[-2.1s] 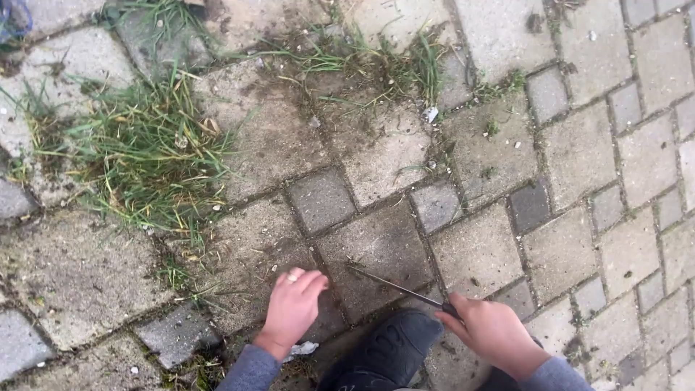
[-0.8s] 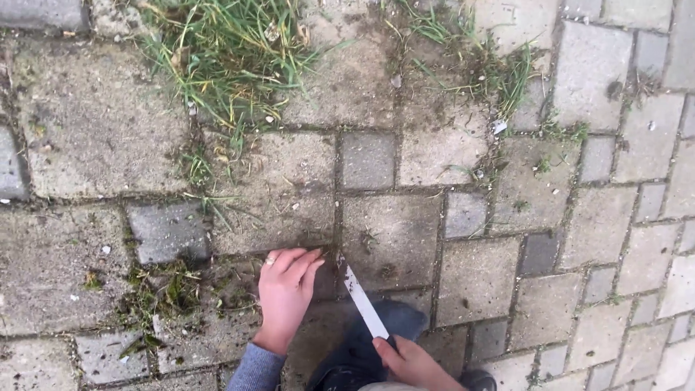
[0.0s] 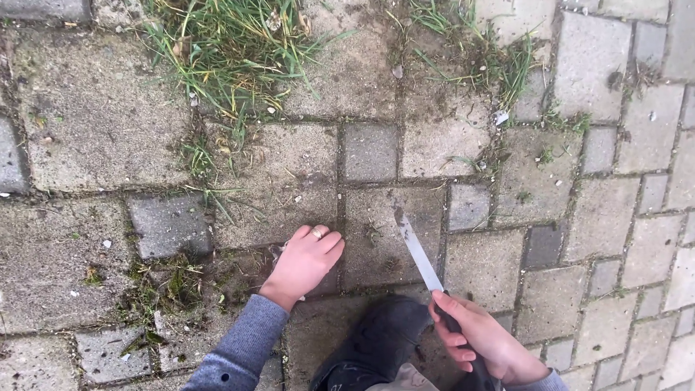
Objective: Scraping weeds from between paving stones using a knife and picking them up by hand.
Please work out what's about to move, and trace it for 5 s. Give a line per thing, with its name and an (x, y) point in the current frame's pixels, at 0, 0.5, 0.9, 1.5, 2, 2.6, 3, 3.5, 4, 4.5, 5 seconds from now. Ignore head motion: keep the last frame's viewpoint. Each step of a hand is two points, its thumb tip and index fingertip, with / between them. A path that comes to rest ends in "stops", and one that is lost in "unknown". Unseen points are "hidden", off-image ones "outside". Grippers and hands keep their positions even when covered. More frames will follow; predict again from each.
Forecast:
long knife with black handle: (431, 282) (418, 285) (418, 284) (411, 274) (391, 297) (424, 268) (381, 273) (457, 246) (420, 266) (410, 281) (418, 301)
left hand: (333, 251)/(338, 246) (329, 249)/(342, 241) (321, 275)/(339, 266) (308, 276)/(330, 255) (292, 264)/(306, 246) (295, 251)/(298, 236) (297, 244)/(294, 233) (318, 250)/(322, 236) (328, 251)/(334, 246) (327, 248)/(332, 248) (329, 251)/(334, 258)
right hand: (434, 291)/(435, 320) (420, 296)/(424, 322) (429, 303)/(445, 308) (424, 289)/(445, 286) (392, 307)/(408, 325) (435, 289)/(453, 292) (396, 293)/(416, 291) (452, 263)/(457, 275) (420, 287)/(433, 294) (414, 307)/(431, 311) (425, 327)/(442, 326)

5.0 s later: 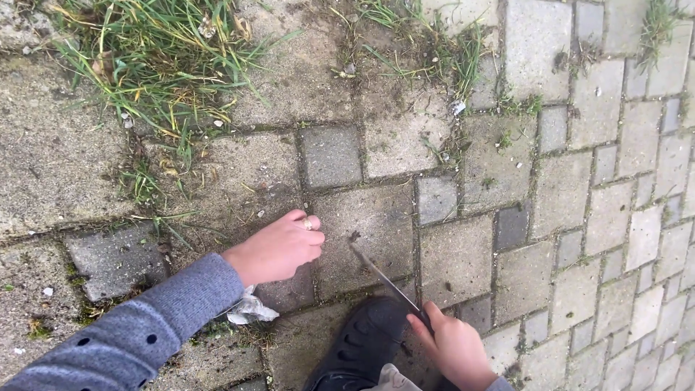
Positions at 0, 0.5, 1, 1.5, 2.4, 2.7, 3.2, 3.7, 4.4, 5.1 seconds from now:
long knife with black handle: (401, 295) (428, 284) (416, 276) (407, 289) (501, 233) (447, 219) (417, 178) (377, 159) (361, 104) (457, 125)
loose bunch of long grass weeds: (424, 49) (424, 49) (424, 49) (424, 49) (424, 49) (424, 49) (421, 31) (436, 44) (472, 59) (517, 90)
left hand: (304, 259)/(310, 266) (309, 274)/(325, 263) (316, 291)/(320, 277) (307, 301)/(306, 284) (333, 275)/(327, 269) (379, 213)/(366, 203) (363, 186)/(364, 172) (372, 146)/(377, 140) (343, 147)/(345, 139) (359, 151)/(357, 143)
right hand: (410, 321)/(426, 317) (439, 291)/(458, 279) (421, 285)/(438, 270) (418, 297)/(438, 308) (493, 244)/(487, 260) (443, 236)/(439, 248) (423, 194)/(427, 202) (384, 170)/(384, 165) (378, 129)/(387, 131) (457, 144)/(464, 155)

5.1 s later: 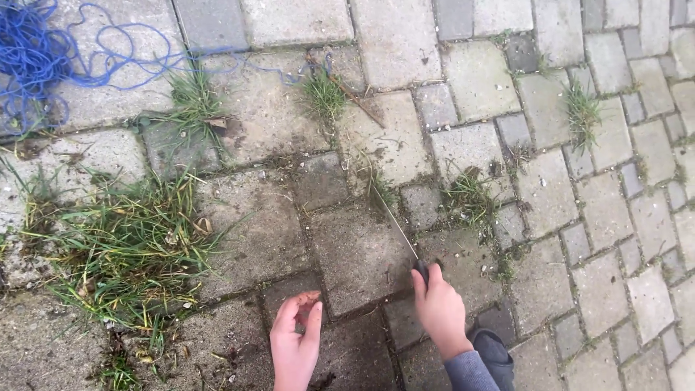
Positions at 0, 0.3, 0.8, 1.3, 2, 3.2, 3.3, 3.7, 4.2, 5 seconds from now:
long knife with black handle: (413, 252) (372, 276) (440, 299) (460, 296) (465, 296) (466, 300) (465, 301) (443, 315) (419, 333) (377, 329)
left hand: (319, 306)/(318, 295) (324, 301)/(323, 290) (365, 301)/(363, 289) (401, 289)/(394, 282) (422, 249)/(420, 245) (402, 238)/(411, 239) (405, 233)/(412, 232) (408, 213)/(431, 209) (351, 229)/(369, 219) (284, 274)/(288, 265)
right hand: (415, 273)/(426, 278) (382, 303)/(388, 303) (443, 327)/(450, 325) (455, 320)/(462, 323) (461, 322)/(463, 327) (464, 324)/(463, 330) (463, 324)/(463, 333) (442, 339)/(446, 347) (421, 363)/(428, 360) (384, 348)/(397, 354)

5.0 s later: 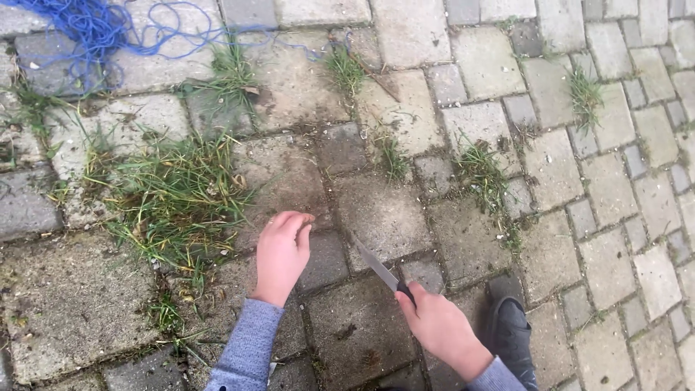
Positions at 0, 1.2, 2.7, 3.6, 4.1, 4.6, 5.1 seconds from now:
long knife with black handle: (391, 279) (351, 254) (402, 257) (407, 207) (398, 156) (387, 122) (389, 128)
left hand: (307, 227)/(310, 221) (313, 223)/(315, 218) (301, 239)/(300, 231) (319, 234)/(317, 228) (322, 234)/(321, 228) (325, 228)/(323, 221) (325, 221)/(322, 214)
right hand: (399, 294)/(410, 303) (350, 268)/(353, 282) (403, 278)/(413, 290) (411, 217)/(435, 223) (413, 161)/(438, 149) (393, 132)/(420, 108) (394, 135)/(418, 117)

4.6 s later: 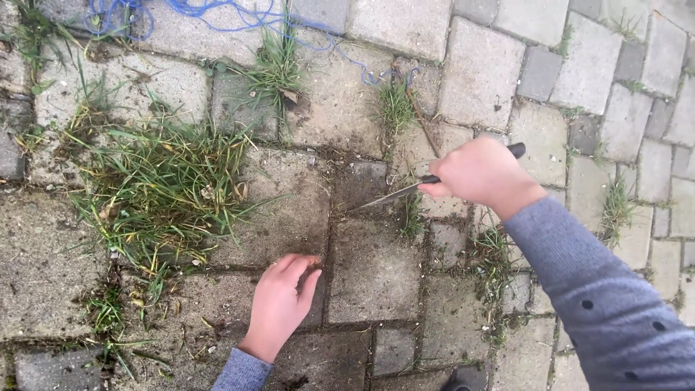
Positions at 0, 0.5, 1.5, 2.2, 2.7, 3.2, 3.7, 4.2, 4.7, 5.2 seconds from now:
long knife with black handle: (424, 182) (423, 189) (420, 224) (415, 193) (413, 187) (361, 296) (343, 296) (353, 300) (336, 221) (349, 230)
left hand: (317, 272)/(318, 261) (320, 266)/(319, 254) (321, 265)/(319, 251) (319, 271)/(316, 257) (318, 275)/(316, 263) (306, 274)/(305, 262) (268, 285)/(264, 269) (283, 288)/(282, 273) (298, 281)/(298, 269) (324, 279)/(323, 267)
right hand: (427, 197)/(464, 182) (426, 199)/(458, 189) (415, 240)/(458, 236) (411, 198)/(460, 203) (405, 192)/(461, 185) (363, 298)/(362, 337) (338, 297)/(332, 312) (348, 313)/(350, 318) (342, 240)/(346, 239) (347, 249)/(352, 245)

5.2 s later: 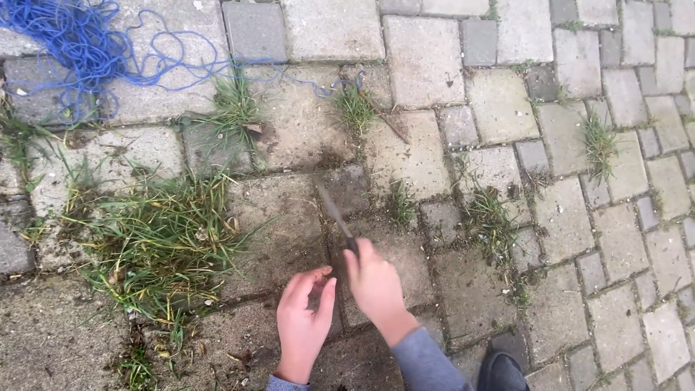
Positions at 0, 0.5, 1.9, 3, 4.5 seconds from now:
long knife with black handle: (346, 234) (394, 267) (474, 283) (489, 222) (467, 255)
small grass tuft with soil: (400, 205) (400, 205) (403, 203) (423, 206) (403, 203)
left hand: (332, 283)/(329, 272) (343, 284)/(340, 273) (385, 216)/(393, 217) (401, 200)/(413, 198) (404, 220)/(395, 191)
right hand: (348, 251)/(353, 247) (399, 291)/(405, 282) (471, 301)/(469, 316) (501, 226)/(507, 229) (471, 261)/(485, 283)

